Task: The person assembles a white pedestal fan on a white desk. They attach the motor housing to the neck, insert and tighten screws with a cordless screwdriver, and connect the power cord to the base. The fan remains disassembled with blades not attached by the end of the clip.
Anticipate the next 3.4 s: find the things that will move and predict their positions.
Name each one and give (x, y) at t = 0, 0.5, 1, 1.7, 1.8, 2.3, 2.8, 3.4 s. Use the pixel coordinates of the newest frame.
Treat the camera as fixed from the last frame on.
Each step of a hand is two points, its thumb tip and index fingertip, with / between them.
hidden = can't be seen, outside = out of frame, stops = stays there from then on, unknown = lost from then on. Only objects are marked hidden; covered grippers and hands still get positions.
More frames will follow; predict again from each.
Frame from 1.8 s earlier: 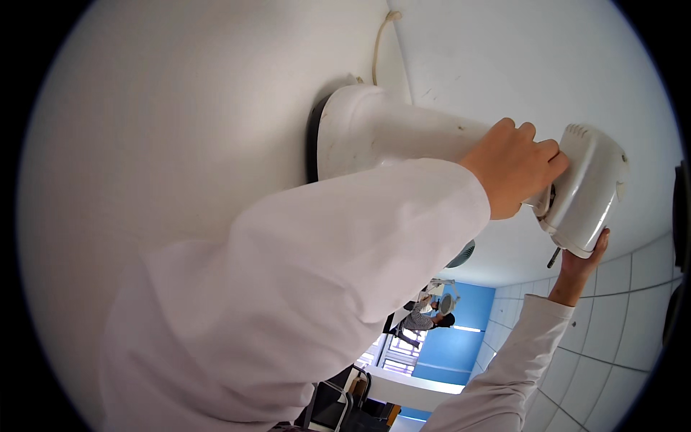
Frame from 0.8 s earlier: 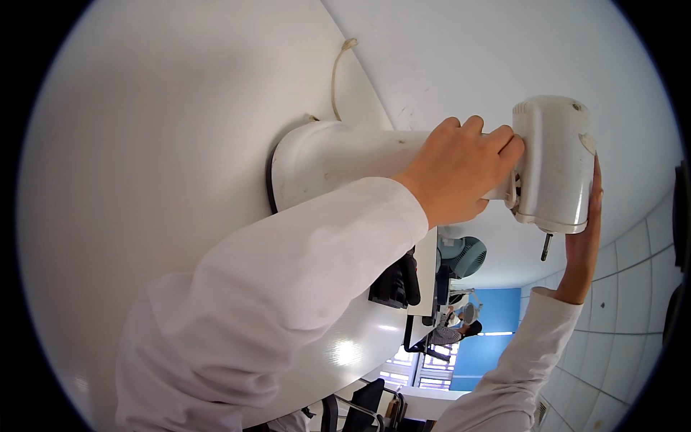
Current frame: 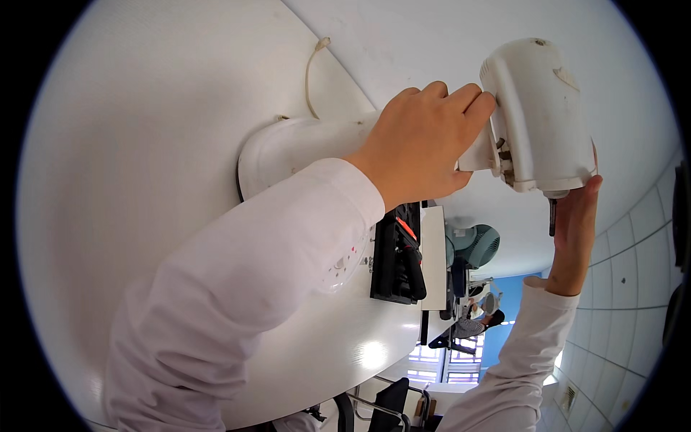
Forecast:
white fan motor housing: (540, 117) (536, 105) (551, 100) (601, 154) (604, 157) (604, 164) (600, 159) (585, 145)
white fan base with neck: (292, 162) (286, 158) (342, 213) (364, 225) (368, 224) (383, 229) (381, 231) (371, 229)
left hand: (457, 165)/(476, 110) (461, 161)/(477, 101) (464, 157)/(472, 78) (443, 160)/(457, 69) (440, 160)/(456, 69) (449, 161)/(459, 84) (450, 161)/(458, 85) (441, 160)/(451, 77)
right hand: (600, 180)/(579, 131) (610, 159)/(565, 127) (629, 130)/(580, 94) (592, 272)/(592, 123) (596, 264)/(591, 123) (591, 255)/(593, 130) (571, 245)/(597, 139) (536, 213)/(580, 214)

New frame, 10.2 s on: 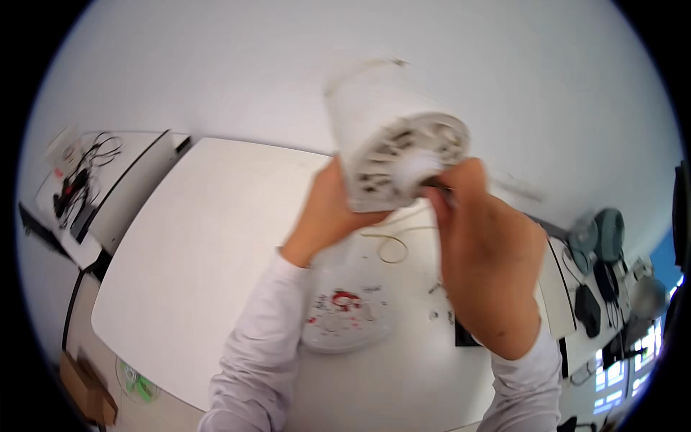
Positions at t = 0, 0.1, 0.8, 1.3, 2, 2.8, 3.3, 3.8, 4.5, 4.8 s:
white fan motor housing: (394, 135) (374, 130) (365, 131) (373, 142) (357, 129) (373, 137) (376, 142) (375, 146) (382, 163) (382, 169)
white fan base with neck: (345, 292) (336, 293) (336, 299) (342, 300) (338, 299) (341, 297) (339, 298) (330, 316) stops
left hand: (392, 205)/(375, 161) (386, 199)/(365, 153) (378, 197)/(350, 150) (376, 199)/(348, 149) (378, 220)/(338, 146) (370, 210)/(337, 162) (367, 212)/(332, 163) (356, 246)/(349, 170) (352, 266)/(339, 227) (345, 269)/(338, 224)
right hand: (444, 210)/(448, 194) (437, 197)/(451, 194) (428, 186)/(432, 226) (435, 190)/(428, 229) (441, 152)/(431, 175) (450, 173)/(438, 201) (447, 181)/(427, 206) (407, 348)/(377, 292) (314, 251)/(320, 226) (322, 237)/(326, 221)

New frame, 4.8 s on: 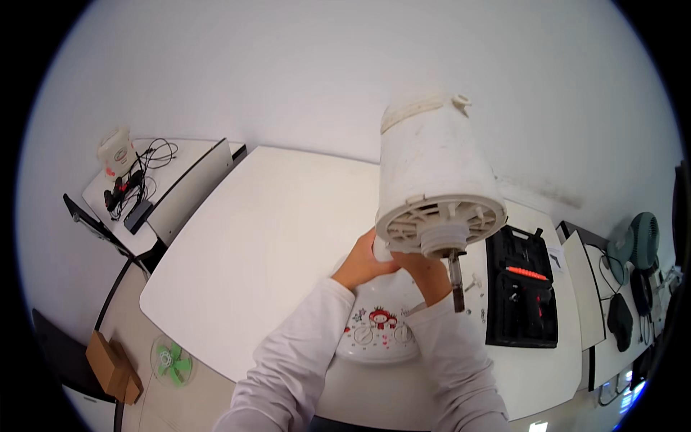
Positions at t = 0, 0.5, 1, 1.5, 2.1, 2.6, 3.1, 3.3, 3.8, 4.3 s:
white fan motor housing: (437, 178) (443, 170) (476, 179) (454, 170) (455, 154) (449, 152) (462, 156) (461, 153) (474, 144) (493, 135)
left hand: (400, 266)/(398, 225) (406, 264)/(401, 221) (417, 261)/(413, 224) (412, 260)/(409, 227) stops
right hand: (383, 235)/(388, 222) (389, 227)/(390, 215) (407, 265)/(421, 217) (411, 259)/(425, 180) (415, 220)/(412, 194) (403, 226)/(402, 193) (411, 214)/(412, 192) (411, 211)/(413, 188) (437, 203)/(443, 184) (460, 196)/(471, 182)

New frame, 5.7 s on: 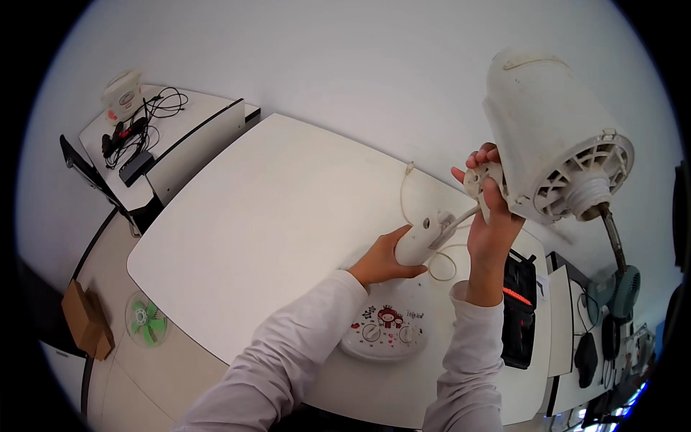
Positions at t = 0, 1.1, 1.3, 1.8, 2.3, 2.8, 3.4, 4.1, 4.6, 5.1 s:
white fan motor housing: (555, 135) (490, 105) (485, 101) (542, 94) (566, 102) (578, 103) (601, 116) (615, 147) (638, 131) (652, 137)
white fan base with neck: (389, 308) (376, 301) (380, 302) (392, 307) (392, 311) (401, 314) (413, 328) (410, 327) (433, 323) (519, 314)
left hand: (425, 269)/(425, 235) (398, 249)/(382, 210) (400, 246)/(382, 207) (412, 252)/(401, 212) (412, 256)/(402, 215) (423, 267)/(416, 226) (437, 288)/(429, 246) (436, 288)/(431, 246) (424, 298)/(431, 242) (448, 273)/(460, 246)
right hand: (485, 178)/(490, 147) (440, 161)/(451, 124) (430, 157)/(447, 118) (476, 142)/(501, 106) (492, 146)/(522, 108) (514, 148)/(523, 114) (542, 159)/(549, 129) (563, 169)/(572, 142) (633, 128)/(613, 104) unknown

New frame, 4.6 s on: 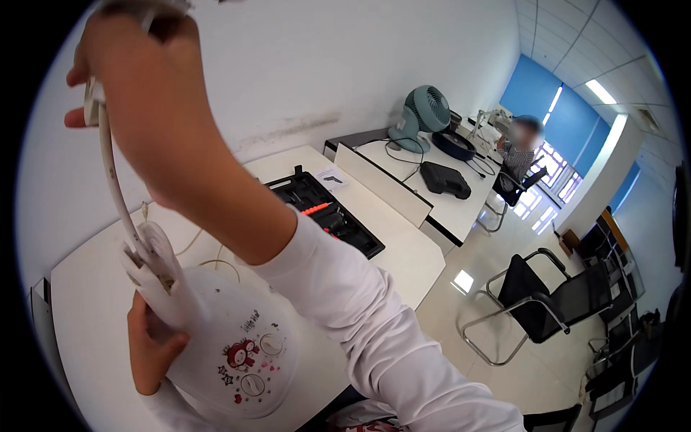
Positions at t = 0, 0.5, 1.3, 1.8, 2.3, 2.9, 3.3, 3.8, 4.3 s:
white fan motor housing: (151, 9) outside outside outside (220, 18) (119, 109) (99, 143) (113, 143) (118, 152)
white fan base with neck: (221, 335) (229, 288) (132, 238) (201, 296) (138, 286) (179, 347) (147, 332) (155, 292) (186, 317)
off-white power cord: (216, 261) (216, 261) (163, 342) (149, 347) (143, 326) (185, 349) stops
left hand: (184, 333)/(157, 281) (196, 284)/(192, 249) (106, 317)/(122, 329) (110, 318)/(126, 331) (107, 323)/(121, 324) (104, 338)/(90, 324) (83, 298)/(71, 283) (73, 323)/(65, 313) (138, 396)/(116, 380)

